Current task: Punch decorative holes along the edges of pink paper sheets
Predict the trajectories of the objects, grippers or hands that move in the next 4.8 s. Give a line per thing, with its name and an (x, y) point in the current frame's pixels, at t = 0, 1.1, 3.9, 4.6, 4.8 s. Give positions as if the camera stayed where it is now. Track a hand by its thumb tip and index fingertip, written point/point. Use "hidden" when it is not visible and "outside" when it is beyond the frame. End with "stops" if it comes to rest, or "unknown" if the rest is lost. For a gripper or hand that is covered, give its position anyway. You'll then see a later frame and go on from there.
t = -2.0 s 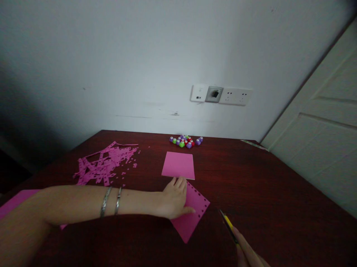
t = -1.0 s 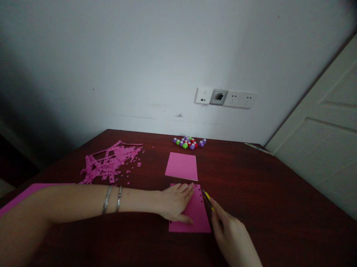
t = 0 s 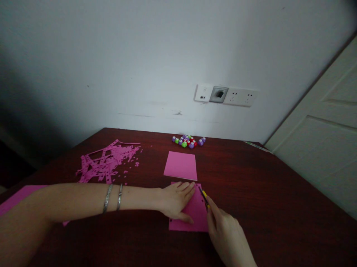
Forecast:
yellow utility knife: (205, 197) (204, 199) (251, 215) (203, 178) (181, 168)
left hand: (194, 225)/(197, 189) (193, 221)/(198, 190) (213, 189)/(211, 181) (205, 177)/(202, 180) (180, 163)/(177, 168)
right hand: (212, 212)/(205, 196) (211, 220)/(204, 202) (255, 224)/(252, 207) (207, 185)/(204, 179) (210, 190)/(211, 176)

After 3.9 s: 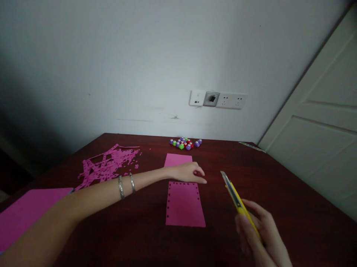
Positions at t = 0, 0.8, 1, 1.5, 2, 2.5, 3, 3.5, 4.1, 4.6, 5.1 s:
pink paper sheet with punched edges: (185, 203) (185, 203) (185, 203) (185, 203) (185, 203) (185, 203) (183, 193) (182, 159) (185, 168) (187, 171) (188, 172)
yellow utility knife: (239, 204) (198, 174) (178, 167) (155, 166) (134, 165) (114, 164) stops
left hand: (207, 184)/(206, 178) (199, 173)/(197, 177) (177, 162)/(174, 167) unknown
right hand: (242, 210)/(240, 197) (200, 180)/(199, 176) (204, 185)/(205, 173) (217, 195)/(216, 185) (211, 191)/(210, 177) (198, 189)/(193, 182) (194, 176)/(196, 179) (196, 151)/(197, 153) (183, 158)/(184, 161) (183, 160)/(184, 164) (183, 161)/(184, 164)

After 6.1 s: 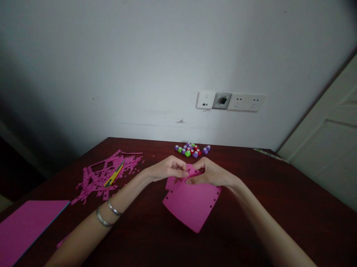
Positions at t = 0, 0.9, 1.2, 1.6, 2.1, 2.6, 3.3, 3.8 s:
pink paper sheet with punched edges: (193, 199) (197, 194) (192, 190) (196, 199) (188, 164) (177, 206) (181, 210) (176, 211)
left hand: (189, 177)/(184, 179) (187, 178)/(187, 177) (189, 176)/(187, 177) (190, 175)/(187, 179) (181, 156)/(183, 156) (186, 190)/(171, 183) (195, 191)/(190, 195) (195, 189)/(190, 193)
right hand: (188, 183)/(191, 186) (193, 179)/(193, 180) (192, 182)/(193, 182) (192, 183)/(193, 183) (197, 163)/(195, 160) (193, 182)/(194, 191) (193, 183)/(199, 196) (194, 181)/(201, 195)

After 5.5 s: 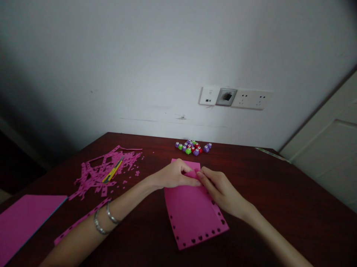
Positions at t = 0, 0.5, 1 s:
pink paper sheet with punched edges: (194, 207) (194, 199) (196, 196)
left hand: (202, 186)/(192, 189) (200, 180)/(190, 183) (196, 182)/(187, 183)
right hand: (198, 175)/(204, 187) (200, 174)/(203, 186) (204, 169)/(211, 182)

